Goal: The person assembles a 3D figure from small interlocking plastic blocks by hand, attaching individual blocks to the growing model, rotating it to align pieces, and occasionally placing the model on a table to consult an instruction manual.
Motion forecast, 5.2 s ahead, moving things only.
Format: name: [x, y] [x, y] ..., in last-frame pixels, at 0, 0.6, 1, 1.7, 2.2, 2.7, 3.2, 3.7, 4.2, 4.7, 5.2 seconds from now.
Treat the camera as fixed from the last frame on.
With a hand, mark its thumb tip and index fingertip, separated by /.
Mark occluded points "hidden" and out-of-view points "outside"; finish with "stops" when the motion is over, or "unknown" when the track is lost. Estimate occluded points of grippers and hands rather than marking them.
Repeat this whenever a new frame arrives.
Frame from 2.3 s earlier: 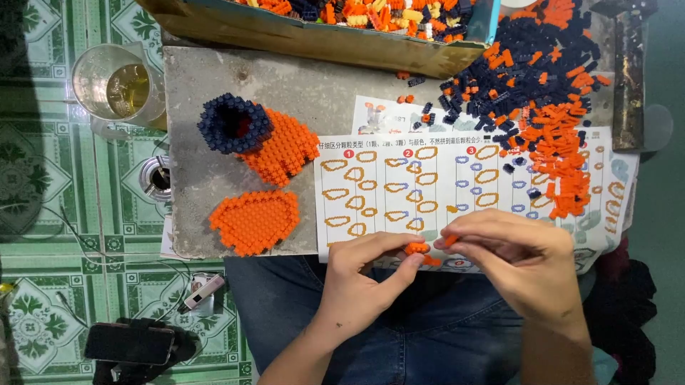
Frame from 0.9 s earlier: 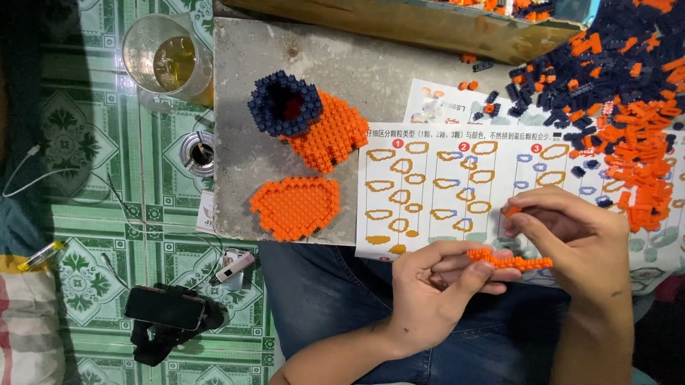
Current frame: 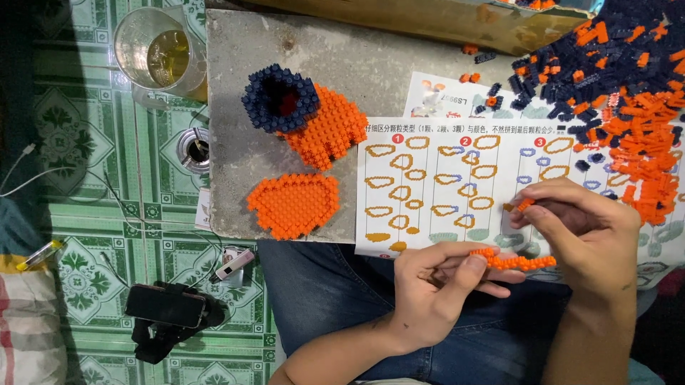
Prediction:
curved strip of joined orange blocks: [513, 261] [518, 259] [514, 255] [506, 252] [497, 251] [504, 259] [494, 246] [494, 245] [497, 248] stops
small orange block: [524, 205] [533, 205] [536, 205] [540, 204] [545, 205] [546, 206] [539, 207] [542, 207] [533, 205] [558, 200] [553, 198]
left hand: [479, 265]/[494, 257] [487, 271]/[501, 246] [486, 270]/[496, 244] [483, 272]/[484, 259] [473, 264]/[458, 249] [487, 278]/[476, 241] [479, 266]/[473, 236] [476, 262]/[469, 234] [481, 263]/[466, 237] [483, 263]/[460, 241] [482, 262]/[458, 237]
right hand: [529, 216]/[528, 196] [536, 218]/[539, 199] [535, 218]/[548, 185] [538, 215]/[545, 193] [545, 216]/[550, 197] [544, 217]/[550, 197] [535, 218]/[545, 201] [539, 217]/[551, 201] [534, 214]/[534, 199] [552, 214]/[572, 195] [546, 207]/[559, 193]

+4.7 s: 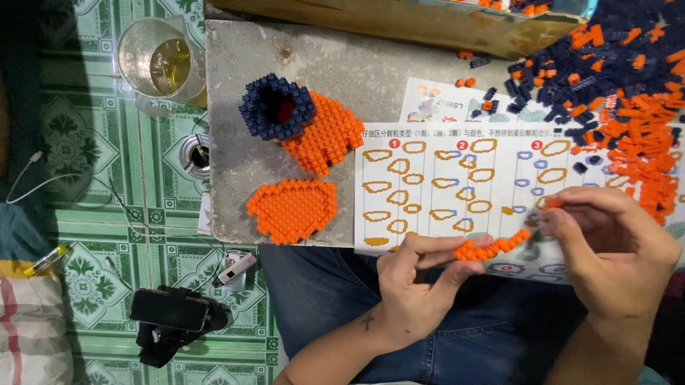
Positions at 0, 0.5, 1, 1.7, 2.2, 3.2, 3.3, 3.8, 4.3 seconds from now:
curved strip of joined orange blocks: [492, 248] [492, 251] [502, 276] [501, 270] [508, 278] [508, 272] [508, 271] [500, 267] [494, 257]
small orange block: [553, 202] [548, 201] [547, 196] [553, 192] [555, 189] [550, 195] [549, 195] [558, 194] [564, 212]
left hand: [476, 266]/[454, 244] [475, 265]/[451, 240] [481, 279]/[463, 253] [497, 302]/[480, 260] [491, 297]/[487, 253] [489, 297]/[489, 256] [490, 297]/[489, 256] [477, 284]/[480, 253] [477, 270]/[483, 240]
right hand: [547, 216]/[567, 197] [541, 210]/[553, 195] [541, 210]/[555, 186] [544, 205]/[557, 185] [543, 203]/[558, 185] [549, 207]/[553, 188] [547, 205]/[553, 189] [550, 200]/[572, 191] [562, 222]/[568, 206]

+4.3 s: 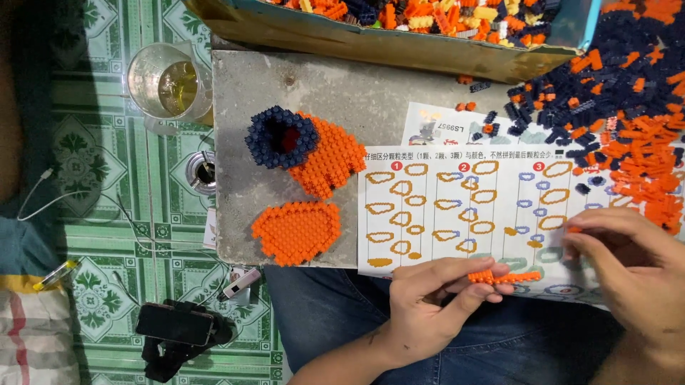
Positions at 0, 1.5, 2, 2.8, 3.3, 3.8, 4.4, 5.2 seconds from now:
curved strip of joined orange blocks: [503, 278] [490, 276] [490, 278] [494, 282] [488, 280] [485, 283] [495, 282] [490, 279]
small orange block: [574, 229] [487, 262] stops
right hand: [571, 239]/[578, 223] [497, 273]/[490, 250] [498, 275]/[490, 248] [506, 276]/[499, 253] [496, 275]/[496, 252] [495, 290]/[496, 259] [501, 275]/[497, 253] [498, 276]/[495, 255]

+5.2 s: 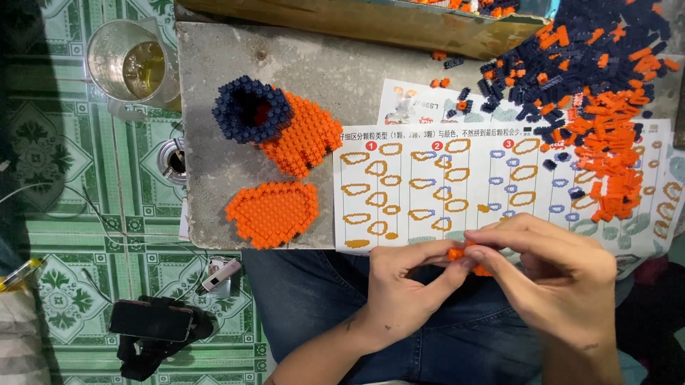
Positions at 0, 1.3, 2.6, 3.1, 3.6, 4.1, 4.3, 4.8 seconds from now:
curved strip of joined orange blocks: [469, 260] [463, 259] [499, 287] [519, 295] [507, 283] [501, 265] stops
left hand: [467, 269]/[464, 244] [462, 274]/[462, 248] [478, 297]/[475, 280] [488, 307]/[500, 293] [474, 295]/[488, 277] [476, 285]/[479, 258] [475, 283]/[478, 260] [471, 277]/[471, 255]
right hand: [476, 256]/[472, 236] [472, 259]/[481, 231] [503, 292]/[529, 270] [536, 291]/[552, 257] [533, 291]/[558, 263] [518, 258]/[536, 247] [518, 262]/[529, 250] [522, 266]/[529, 254]

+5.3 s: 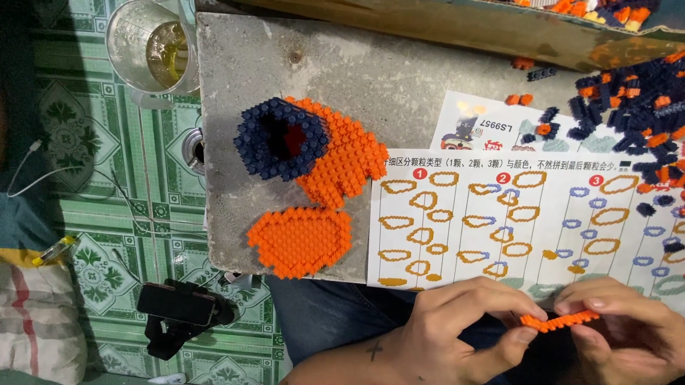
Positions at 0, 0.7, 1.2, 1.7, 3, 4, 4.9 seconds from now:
curved strip of joined orange blocks: [559, 321] [562, 321] [557, 319] [554, 317] [540, 290] [522, 272] [492, 248]
small orange block: hidden hidden hidden hidden hidden [668, 187] [512, 245]
left hand: [527, 335]/[532, 312] [532, 332]/[528, 302] [535, 337]/[534, 306] [532, 333]/[536, 309] [526, 312]/[530, 289] [510, 281]/[523, 262] [497, 264]/[513, 245]
right hand: [572, 320]/[601, 300] [573, 324]/[600, 302] [571, 324]/[593, 300] [566, 322]/[589, 304] [573, 282]/[579, 263] [671, 204]/outside [519, 259]/[527, 247]

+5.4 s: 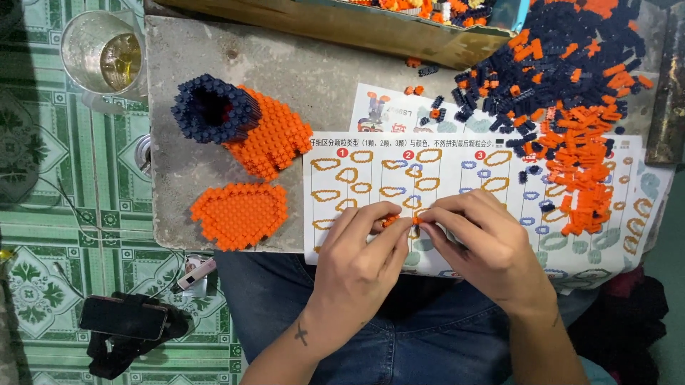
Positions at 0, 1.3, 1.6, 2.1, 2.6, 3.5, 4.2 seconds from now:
curved strip of joined orange blocks: [394, 221] [390, 221] [388, 222] [382, 224] [393, 241] [440, 279] [438, 274]
left hand: [400, 235]/[409, 217] [399, 236]/[406, 217] [397, 236]/[404, 217] [397, 234]/[400, 214] [411, 252]/[410, 226] [421, 279]/[419, 263] [420, 278]/[417, 259]
right hand: [426, 230]/[426, 215] [424, 233]/[422, 217] [425, 233]/[422, 216] [432, 246]/[414, 215] [441, 246]/[441, 240] [565, 180]/[567, 167] [561, 158]/[560, 144]

